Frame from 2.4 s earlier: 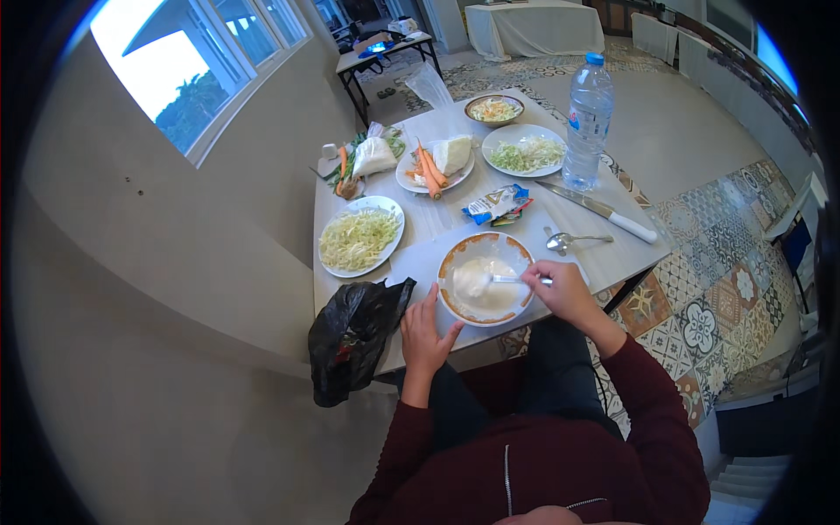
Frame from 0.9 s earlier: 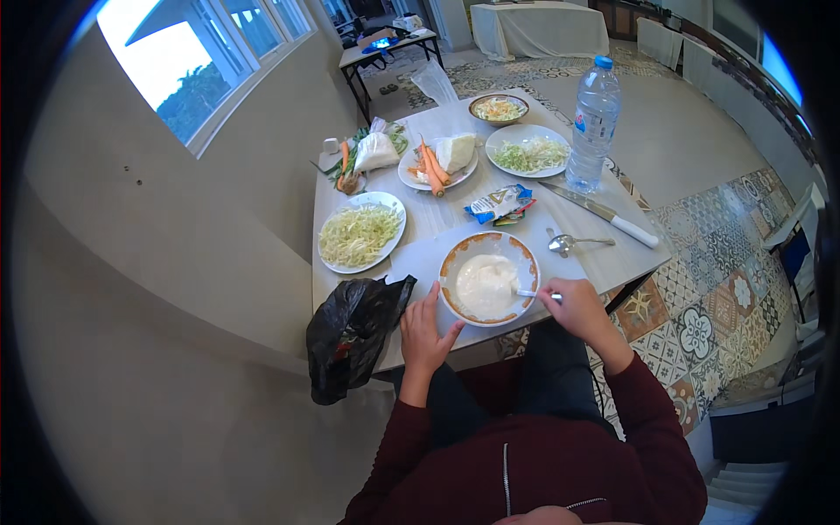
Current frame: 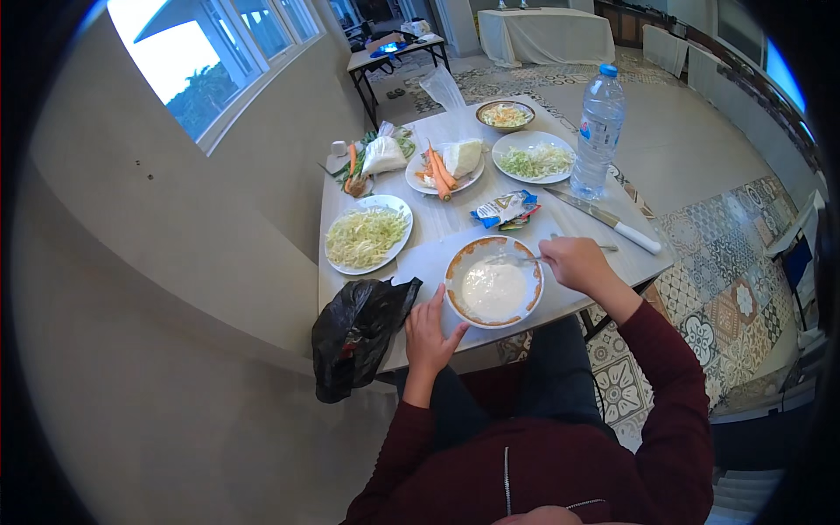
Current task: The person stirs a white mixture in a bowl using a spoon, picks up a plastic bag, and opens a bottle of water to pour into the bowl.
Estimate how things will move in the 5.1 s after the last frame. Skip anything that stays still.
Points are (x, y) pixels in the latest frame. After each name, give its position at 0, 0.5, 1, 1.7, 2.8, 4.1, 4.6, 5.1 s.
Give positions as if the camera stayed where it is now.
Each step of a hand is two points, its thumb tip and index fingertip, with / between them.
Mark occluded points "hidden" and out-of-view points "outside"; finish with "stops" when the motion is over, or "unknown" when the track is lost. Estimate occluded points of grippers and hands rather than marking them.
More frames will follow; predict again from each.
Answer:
metal stirring utensil: (526, 260) (519, 281) (529, 268) (516, 290) (516, 293) (505, 308) (525, 270) (537, 283)
right hand: (549, 256)/(550, 257) (529, 286)/(530, 283) (536, 285)/(537, 281) (530, 283)/(532, 284) (542, 292)/(545, 293) (522, 314)/(529, 312) (544, 274)/(550, 271) (537, 286)/(544, 284)

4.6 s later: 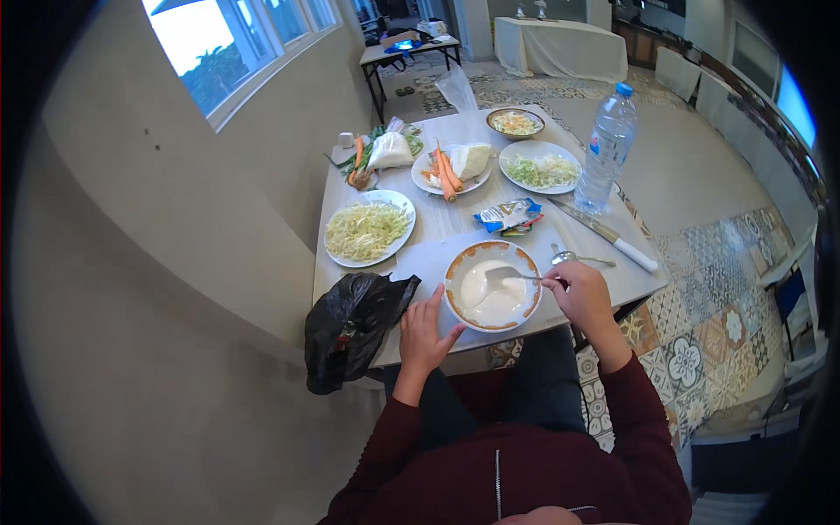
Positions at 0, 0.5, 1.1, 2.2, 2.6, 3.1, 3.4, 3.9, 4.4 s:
metal stirring utensil: (526, 277) (537, 291) (522, 287) (529, 304) (531, 303) (524, 314) (522, 306) (522, 283) (541, 285)
right hand: (546, 282)/(551, 280) (537, 294)/(544, 293) (529, 288)/(540, 287) (528, 303)/(541, 302) (531, 308)/(542, 306) (531, 312)/(541, 312) (531, 303)/(541, 303) (527, 291)/(536, 289) (542, 296)/(555, 297)

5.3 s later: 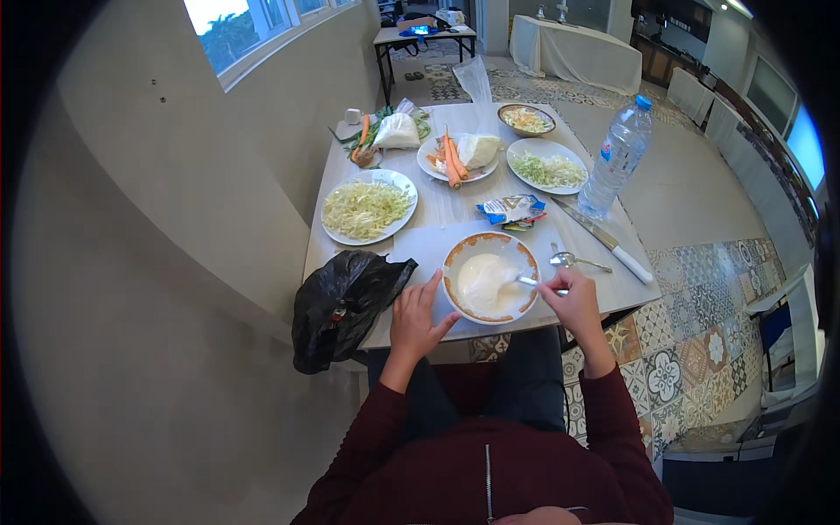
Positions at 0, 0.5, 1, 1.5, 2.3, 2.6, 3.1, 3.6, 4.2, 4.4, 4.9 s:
metal stirring utensil: (535, 285) (532, 265) (515, 287) (522, 277) (536, 291) (523, 298) (528, 272) (513, 289) (514, 292) (519, 290) (522, 289)
right hand: (537, 294)/(547, 296) (542, 275)/(555, 275) (526, 287)/(538, 288) (530, 284)/(540, 286) (540, 292)/(551, 293) (536, 292)/(546, 290) (531, 277)/(541, 277) (528, 289)/(536, 286) (525, 293)/(534, 289) (524, 293)/(536, 291) (531, 297)/(541, 297)

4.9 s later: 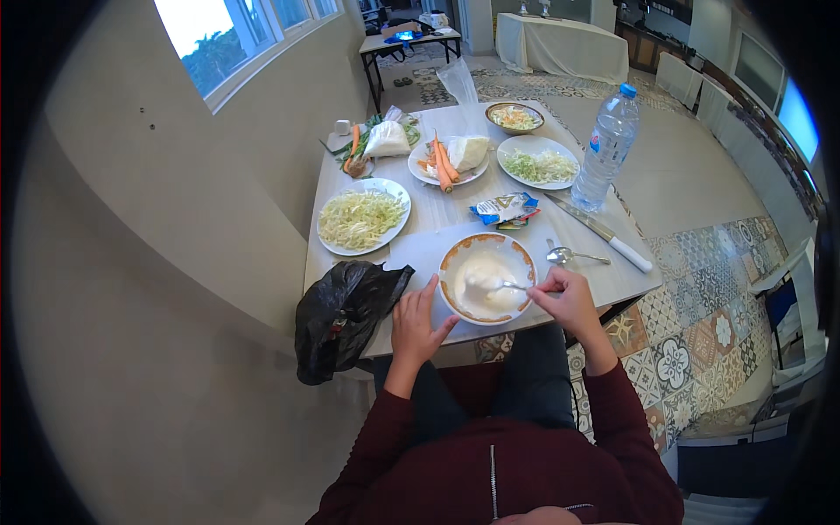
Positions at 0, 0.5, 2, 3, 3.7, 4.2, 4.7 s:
metal stirring utensil: (520, 287) (519, 296) (527, 280) (530, 298) (520, 273) (534, 277) (528, 288)
right hand: (529, 295)/(539, 294) (530, 296)/(539, 298) (525, 293)/(533, 295) (529, 302)/(538, 305) (524, 280)/(532, 282) (537, 280)/(546, 282) (531, 294)/(539, 296)

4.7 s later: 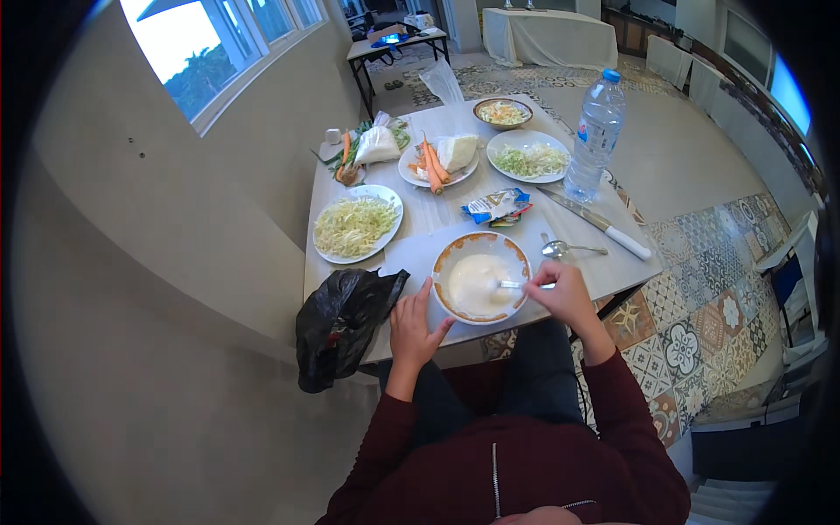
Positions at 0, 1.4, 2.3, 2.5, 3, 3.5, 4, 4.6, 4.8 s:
clear plastic flour bag: (446, 97) (456, 88) (587, 194) (567, 232) (570, 262) (566, 242) (556, 228) (523, 202) (516, 195)
left hand: (455, 319)/(425, 280) (463, 79)/(451, 86) (571, 178)/(574, 181) (531, 232)/(534, 224) (537, 263)/(532, 261) (529, 245)/(542, 247) (519, 246)/(534, 244) (499, 245)/(529, 237) (493, 246)/(526, 240)
right hand: (526, 290)/(534, 292) (660, 281)/(663, 269) (630, 263)/(592, 256) (628, 273)/(605, 267) (646, 248)/(650, 236) (638, 205)/(645, 191) (604, 173)/(613, 155) (529, 130)/(531, 109) (501, 125)/(502, 101)

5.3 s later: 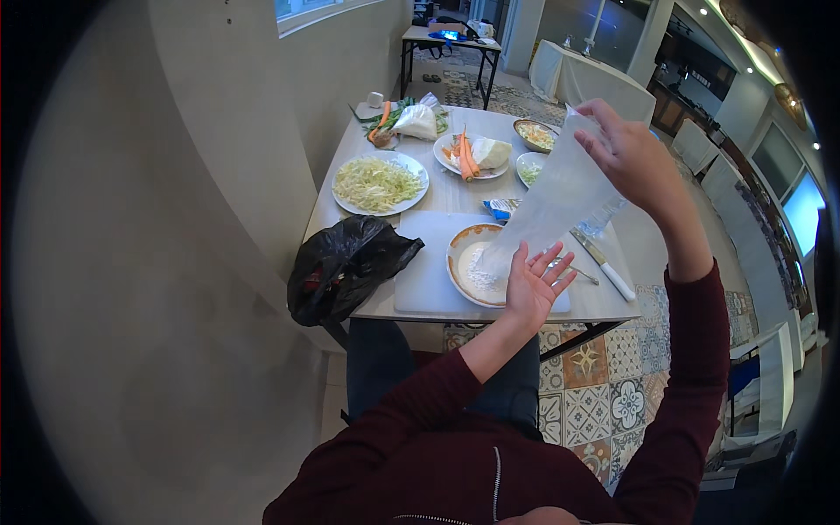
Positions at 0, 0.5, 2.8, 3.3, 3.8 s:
metal stirring utensil: hidden hidden (522, 265) (533, 276) (537, 253)
clear plastic flour bag: (554, 197) (567, 206) (463, 202) stops
left hand: (520, 239)/(541, 251) (525, 241)/(550, 253) (438, 241)/(432, 226) (429, 282)/(430, 264) (432, 284)/(433, 269)
right hand: (581, 133)/(585, 113) (606, 152)/(610, 133) (538, 261)/(532, 259) (558, 269)/(548, 270) (563, 259)/(556, 258)

